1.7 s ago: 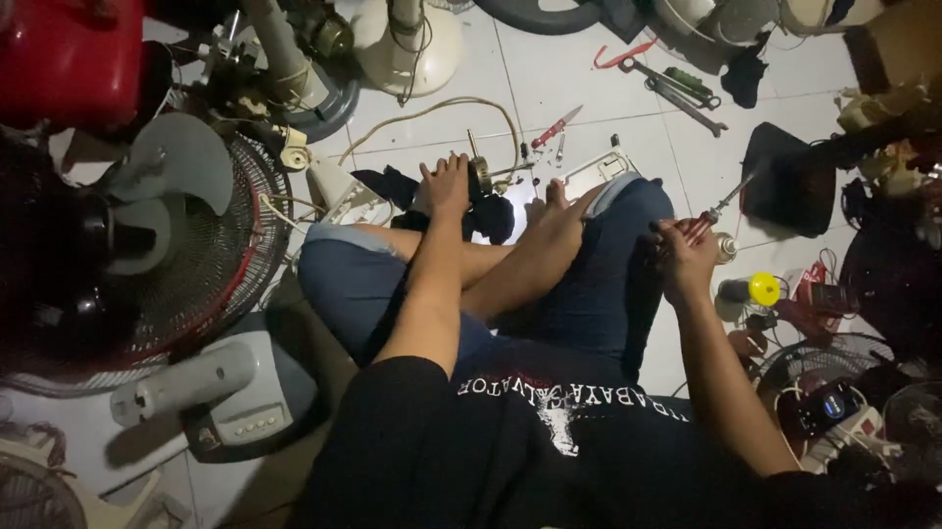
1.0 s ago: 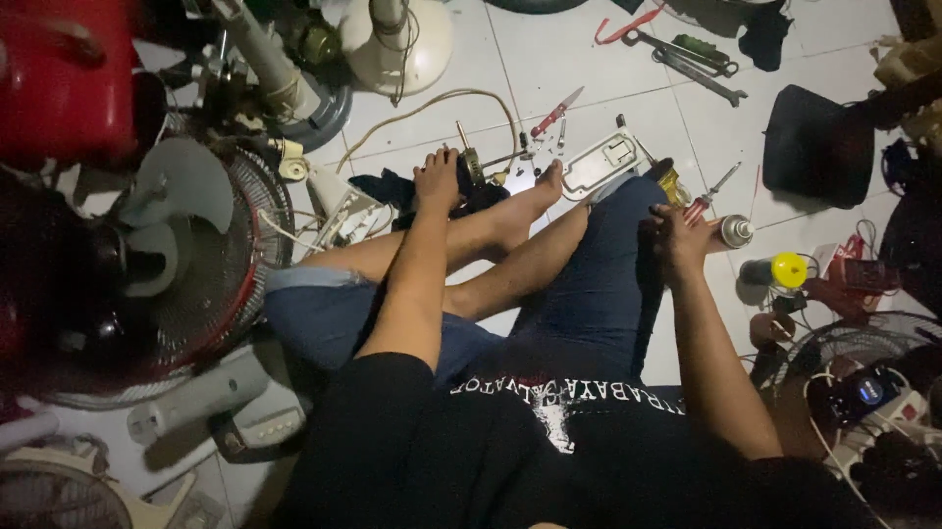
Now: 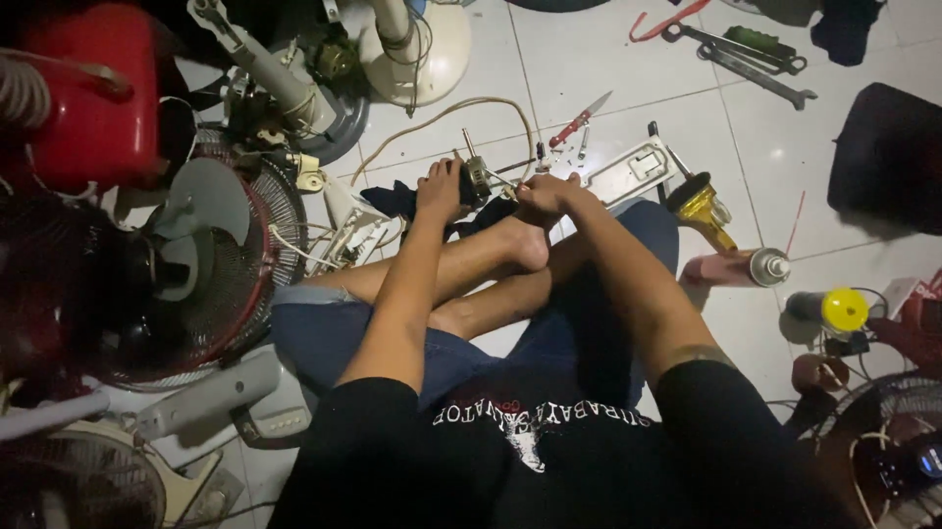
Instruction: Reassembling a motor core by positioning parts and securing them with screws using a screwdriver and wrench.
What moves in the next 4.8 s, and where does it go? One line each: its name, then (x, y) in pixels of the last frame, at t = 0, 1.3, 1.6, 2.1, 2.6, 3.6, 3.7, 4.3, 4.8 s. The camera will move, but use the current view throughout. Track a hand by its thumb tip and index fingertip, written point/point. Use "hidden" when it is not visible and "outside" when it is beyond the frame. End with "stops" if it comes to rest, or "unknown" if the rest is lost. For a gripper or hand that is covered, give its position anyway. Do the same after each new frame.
red-handled screwdriver: (515, 188) (521, 239) (498, 155) (480, 163) (471, 168) (472, 181) (472, 181) (469, 171) (455, 169)
metal fan motor core: (473, 178) (474, 182) (473, 189) (463, 176) (461, 187) (468, 202) (468, 202) (466, 200) (460, 202)
black rag: (449, 198) (449, 201) (455, 211) (455, 203) (445, 217) stops
left hand: (461, 205)/(460, 163) (466, 215)/(460, 173) (470, 218)/(460, 175) (444, 199)/(447, 180) (440, 208)/(439, 197) (450, 201)/(447, 191) (449, 202)/(447, 191) (445, 208)/(447, 192) (443, 213)/(441, 194)
right hand: (518, 191)/(525, 196) (528, 252)/(543, 253) (501, 172)/(504, 167) (480, 187)/(485, 171) (471, 209)/(481, 181) (470, 224)/(481, 195) (470, 225)/(482, 198) (474, 218)/(480, 195) (466, 212)/(461, 180)

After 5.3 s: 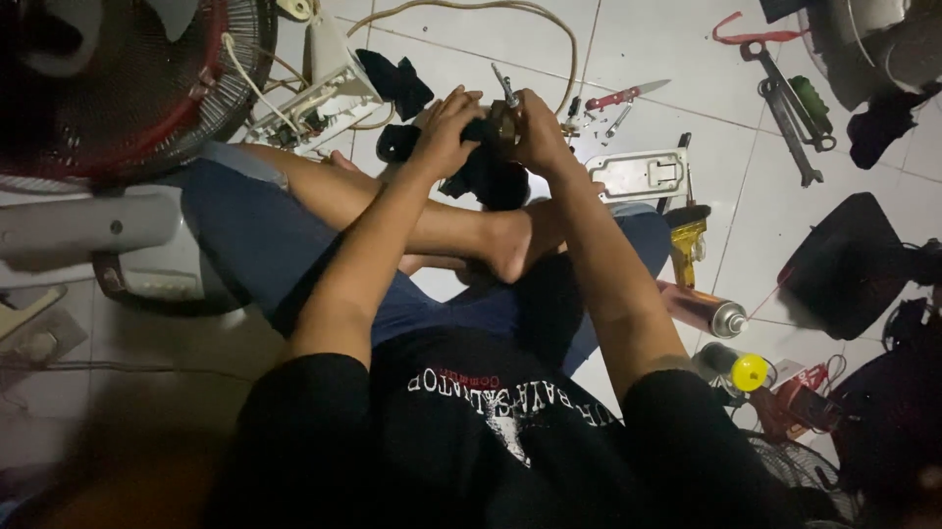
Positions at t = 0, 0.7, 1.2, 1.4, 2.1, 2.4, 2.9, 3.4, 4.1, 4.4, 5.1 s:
red-handled screwdriver: (512, 101) (528, 97) (526, 96) (532, 101) (579, 90) (561, 135) (599, 127) (570, 141) (570, 140) (567, 140) (559, 148)
metal fan motor core: (497, 126) (501, 126) (506, 129) (509, 131) (504, 135) (509, 139) stops
black rag: (471, 154) (473, 155) (479, 156) (482, 158) (486, 154) (486, 154) (486, 153) (489, 150) (488, 142) (490, 150) (490, 157)
left hand: (472, 145)/(482, 122) (480, 148)/(493, 125) (485, 149)/(496, 126) (485, 151)/(500, 125) (492, 148)/(501, 131) (489, 150)/(500, 130) (491, 150)/(502, 131) (487, 144)/(501, 126) (489, 142)/(497, 114) (486, 145)/(499, 128) (492, 150)/(498, 140)
right hand: (498, 146)/(511, 113) (500, 149)/(523, 120) (508, 156)/(516, 118) (514, 153)/(518, 124) (559, 117)/(561, 106) (571, 150)/(571, 131) (571, 134)/(583, 135) (554, 157)/(564, 158) (553, 154)/(560, 154) (552, 154)/(557, 154) (544, 159)/(559, 165)

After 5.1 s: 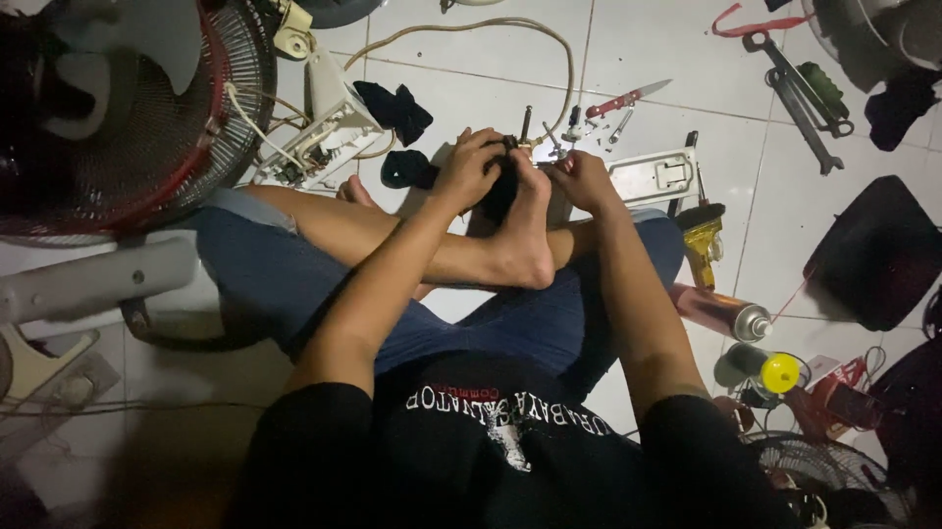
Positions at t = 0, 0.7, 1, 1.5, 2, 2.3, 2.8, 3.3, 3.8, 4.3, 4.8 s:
red-handled screwdriver: (564, 159) (586, 157) (580, 169) (573, 157) (566, 158) (566, 157) (566, 142) (553, 153) (557, 156) (574, 168) (576, 165)
metal fan motor core: (515, 156) (515, 160) (519, 163) (521, 157) (521, 164) (520, 175) stops
black rag: (496, 173) (495, 179) (495, 180) (494, 175) (495, 183) (493, 192) (489, 190) (493, 181) stops
left hand: (498, 167)/(503, 157) (498, 176)/(503, 161) (499, 179)/(505, 165) (501, 170)/(503, 158) (499, 165)/(502, 152) (497, 171)/(497, 164) (492, 166)/(492, 158) (502, 197)/(497, 158) (498, 200)/(504, 158) (502, 163)/(503, 153) (504, 164)/(506, 153)
right hand: (550, 171)/(566, 175) (599, 173)/(598, 154) (597, 178)/(593, 166) (593, 174)/(584, 150) (587, 172)/(582, 151) (587, 170)/(586, 151) (581, 153)/(576, 151) (571, 157)/(567, 154) (576, 160)/(570, 156) (590, 174)/(592, 161) (593, 171)/(596, 161)

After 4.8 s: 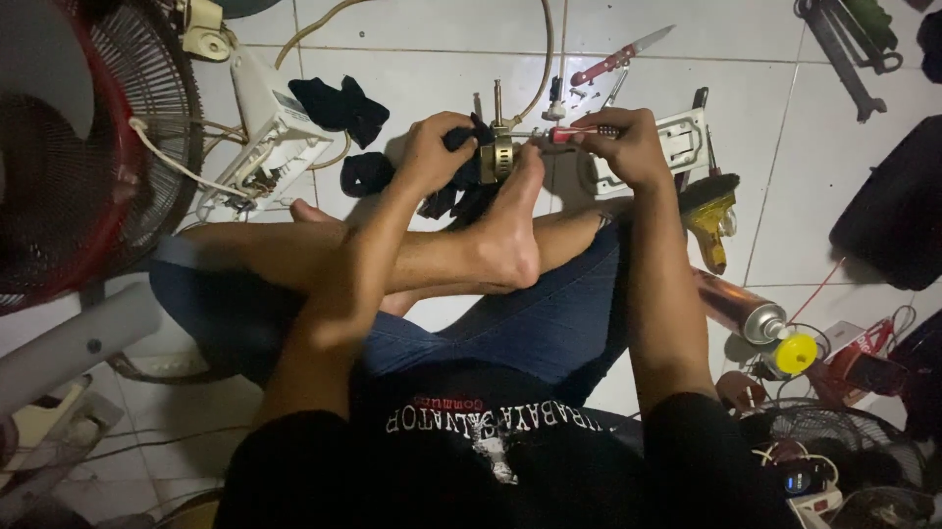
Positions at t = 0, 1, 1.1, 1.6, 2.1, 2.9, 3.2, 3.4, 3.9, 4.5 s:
right hand: (573, 141)/(577, 128) (605, 121)/(586, 121) (609, 115)/(598, 118) (587, 125)/(588, 129) (586, 144)/(589, 130) (588, 137)/(593, 115) (594, 118)/(593, 115) (584, 137)/(598, 108) (582, 143)/(585, 124) (576, 131)/(580, 107)

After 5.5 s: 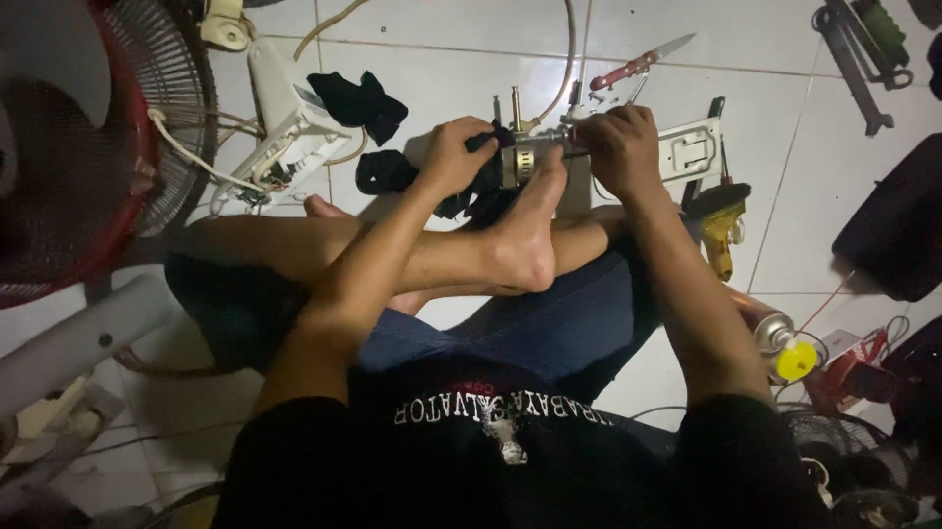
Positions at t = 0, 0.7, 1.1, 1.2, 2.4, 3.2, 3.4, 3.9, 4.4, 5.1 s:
metal fan motor core: (514, 159) (512, 155) (507, 148) (507, 148) (494, 133) (492, 107) (493, 102) (497, 105) stops
black rag: (483, 169) (479, 161) (469, 155) (466, 152) (479, 162) (461, 162) stops
left hand: (494, 141)/(493, 132) (487, 138)/(485, 128) (469, 125)/(470, 109) (463, 123)/(464, 104) (483, 164)/(488, 143) (466, 137)/(477, 117) (467, 133)/(478, 117) (470, 137)/(481, 123) stops
right hand: (574, 128)/(577, 128) (595, 143)/(604, 130) (598, 139)/(599, 130) (596, 140)/(598, 128) (600, 146)/(599, 131) (578, 135)/(581, 120) (580, 134)/(579, 117) (584, 138)/(582, 128) stops

